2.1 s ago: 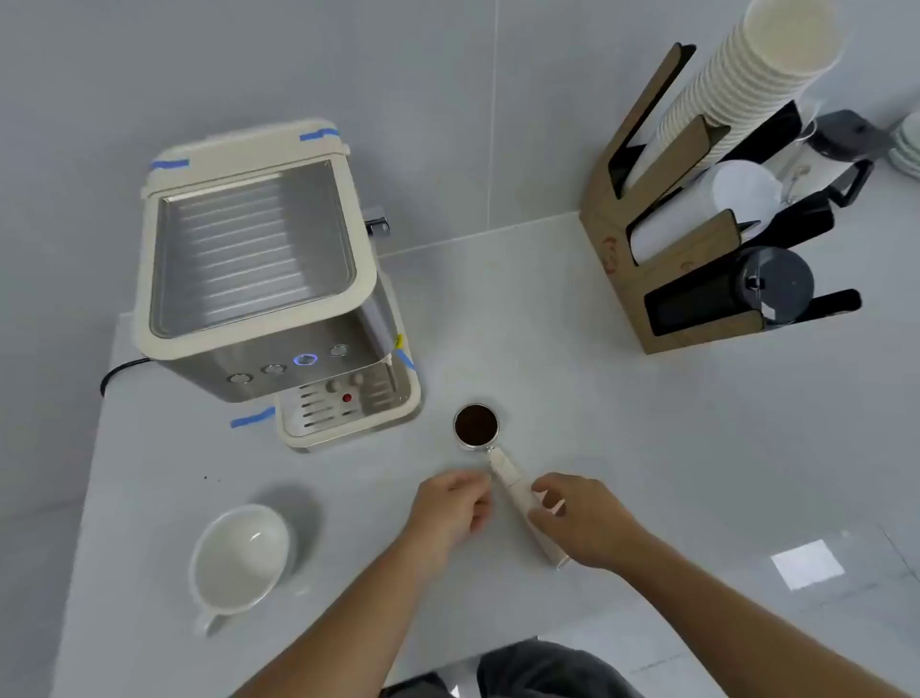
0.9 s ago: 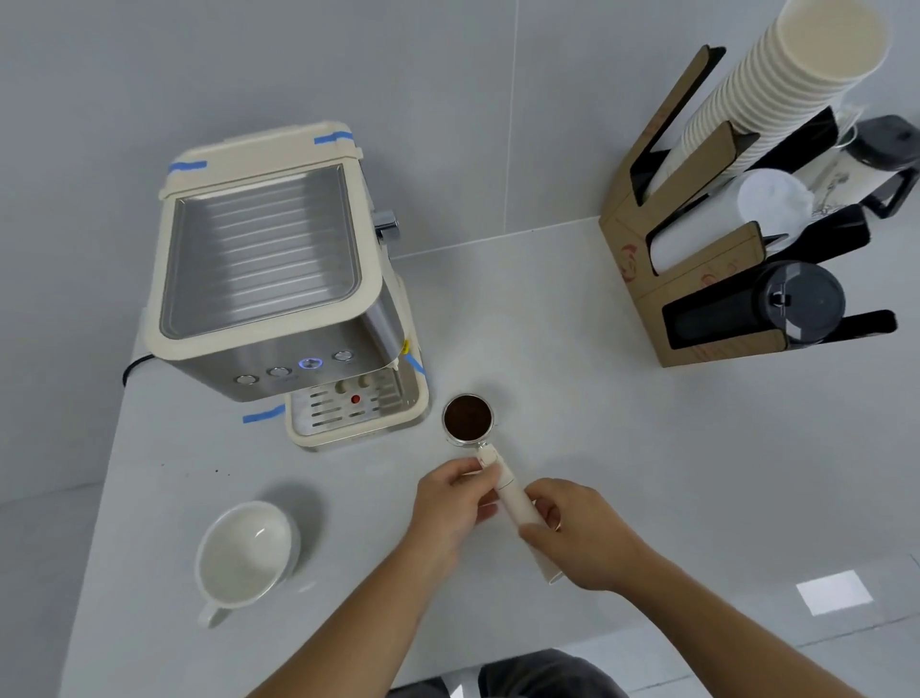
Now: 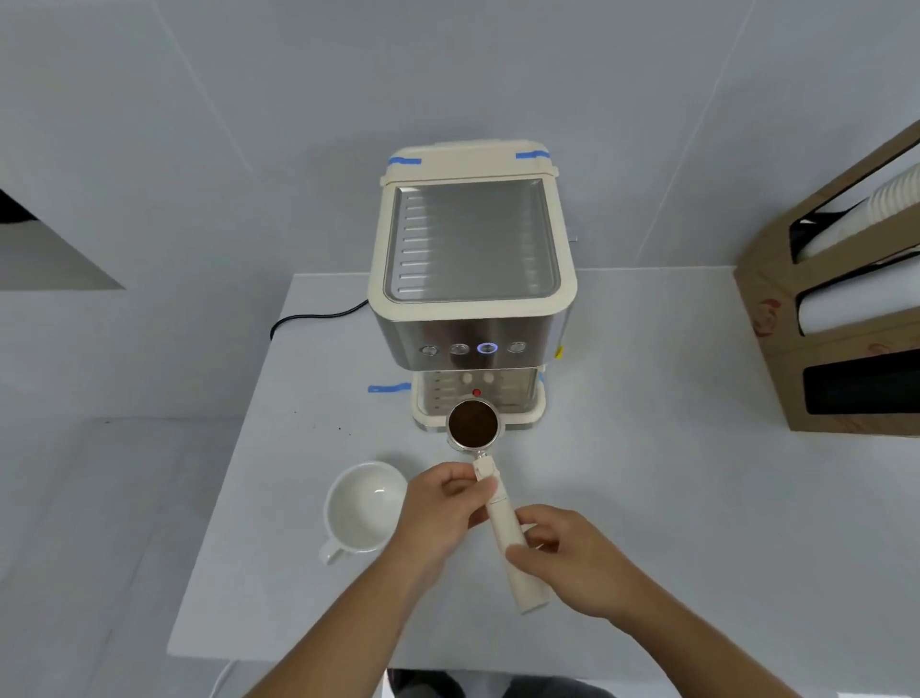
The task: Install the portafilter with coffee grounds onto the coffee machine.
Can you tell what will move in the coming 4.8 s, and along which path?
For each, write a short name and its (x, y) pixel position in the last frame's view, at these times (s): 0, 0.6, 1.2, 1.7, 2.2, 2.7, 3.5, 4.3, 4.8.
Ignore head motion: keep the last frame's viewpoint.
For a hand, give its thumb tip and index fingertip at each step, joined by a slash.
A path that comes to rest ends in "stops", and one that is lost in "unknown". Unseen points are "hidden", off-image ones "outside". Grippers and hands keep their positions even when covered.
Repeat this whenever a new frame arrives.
cream-handled portafilter: (497, 504) (487, 509) (480, 471) (476, 427) (473, 415) (469, 406) (422, 394) (399, 383) (386, 378)
left hand: (494, 482)/(489, 477) (486, 479)/(484, 476) (464, 411)/(469, 406) (488, 253)/(488, 223) (508, 259)/(514, 209) stops
right hand: (506, 549)/(497, 526) (486, 556)/(478, 538) (474, 510)/(465, 484) (464, 461)/(461, 439) (460, 446)/(454, 425) (451, 438)/(449, 418) (392, 404)/(406, 385) (372, 382)/(391, 372) (363, 373)/(379, 366)

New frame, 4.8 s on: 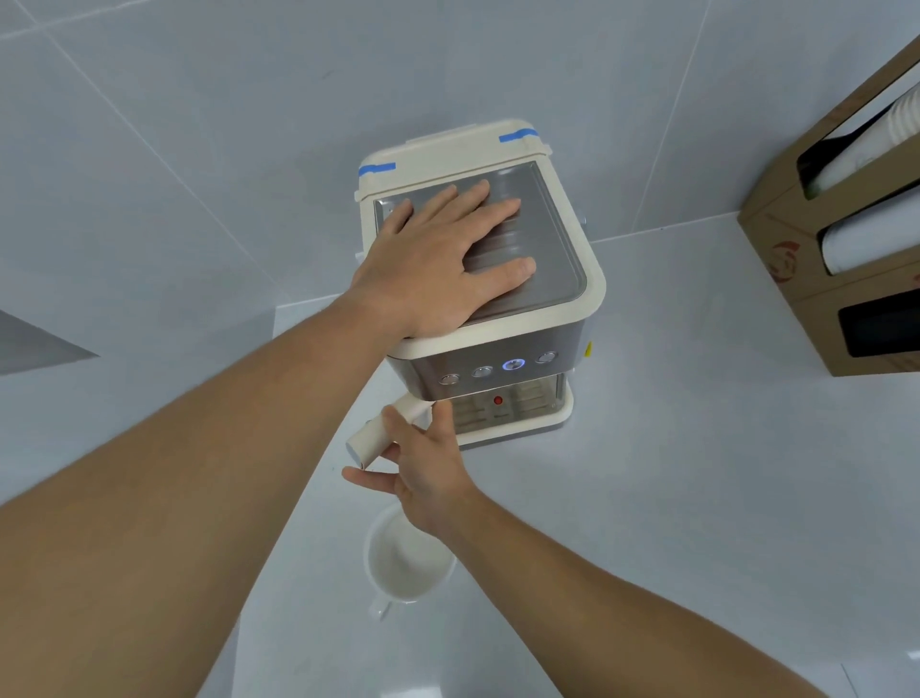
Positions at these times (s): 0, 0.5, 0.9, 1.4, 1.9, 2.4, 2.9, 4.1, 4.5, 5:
cream-handled portafilter: (404, 412) (402, 403) (415, 419) (389, 390) (408, 411) (383, 384) (417, 418) (466, 426) (474, 425) (497, 424)
right hand: (378, 411)/(393, 399) (370, 403)/(387, 394) (381, 438)/(400, 406) (353, 398)/(383, 367) (368, 430)/(391, 398) (347, 388)/(373, 362) (376, 437)/(393, 400) (428, 449)/(432, 423) (442, 457)/(447, 441) (473, 464)/(474, 449)

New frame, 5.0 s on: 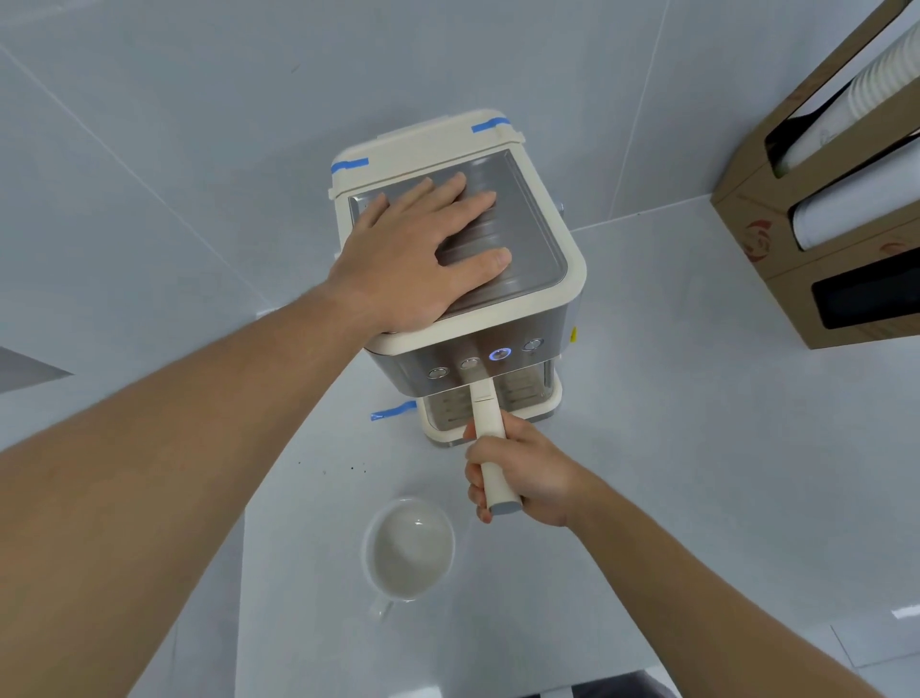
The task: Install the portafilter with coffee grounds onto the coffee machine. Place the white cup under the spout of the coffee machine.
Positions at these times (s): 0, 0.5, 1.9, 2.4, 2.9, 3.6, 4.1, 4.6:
white ceramic cup: (408, 548) (408, 548) (408, 548) (408, 548) (399, 556) (405, 552) (473, 515) (502, 454)
left hand: (503, 250)/(491, 189) (504, 248)/(491, 190) (335, 571)/(352, 562) (357, 626)/(364, 626) (377, 608)/(388, 610) (381, 609)/(388, 605) (439, 562)/(446, 564) (460, 499)/(465, 497)
right hand: (465, 458)/(466, 443) (466, 444)/(464, 443) (535, 528)/(516, 526) (477, 561)/(471, 554) (438, 542)/(429, 520) (450, 541)/(433, 523) (520, 514)/(503, 499) (545, 458)/(530, 441)

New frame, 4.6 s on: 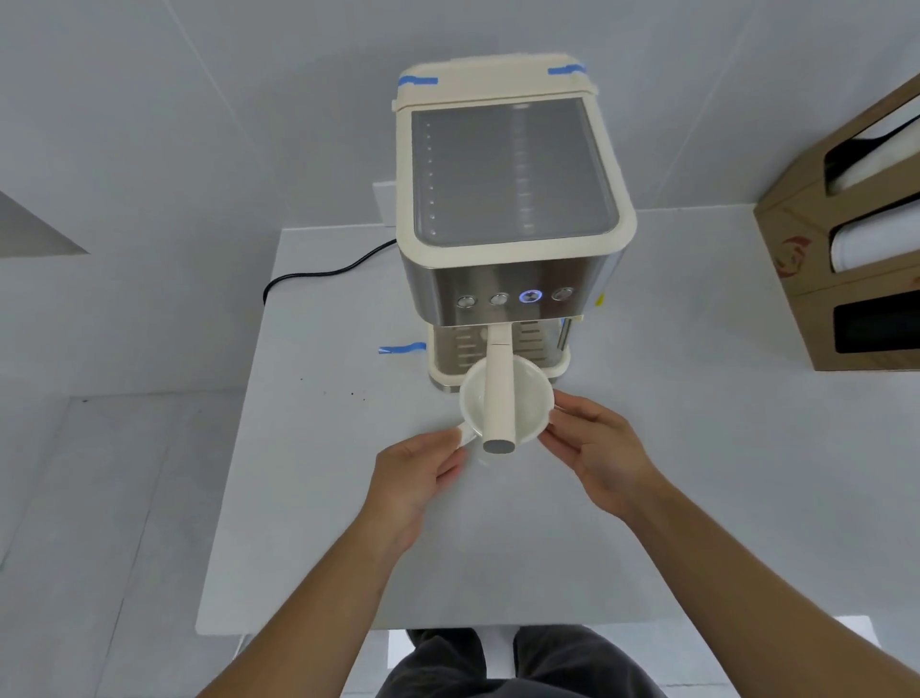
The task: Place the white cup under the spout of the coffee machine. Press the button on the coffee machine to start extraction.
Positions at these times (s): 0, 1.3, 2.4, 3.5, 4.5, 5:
white ceramic cup: (507, 400) (497, 339) stops
left hand: (457, 436)/(461, 436) (444, 345)/(445, 352) (455, 355)/(457, 367) (452, 259)/(452, 227) (469, 236)/(469, 178) (468, 235)/(465, 179)
right hand: (546, 414)/(536, 394) (530, 362)/(525, 348) (536, 353)/(525, 341) (565, 267)/(547, 209) (531, 295)/(537, 220) (558, 253)/(541, 220)

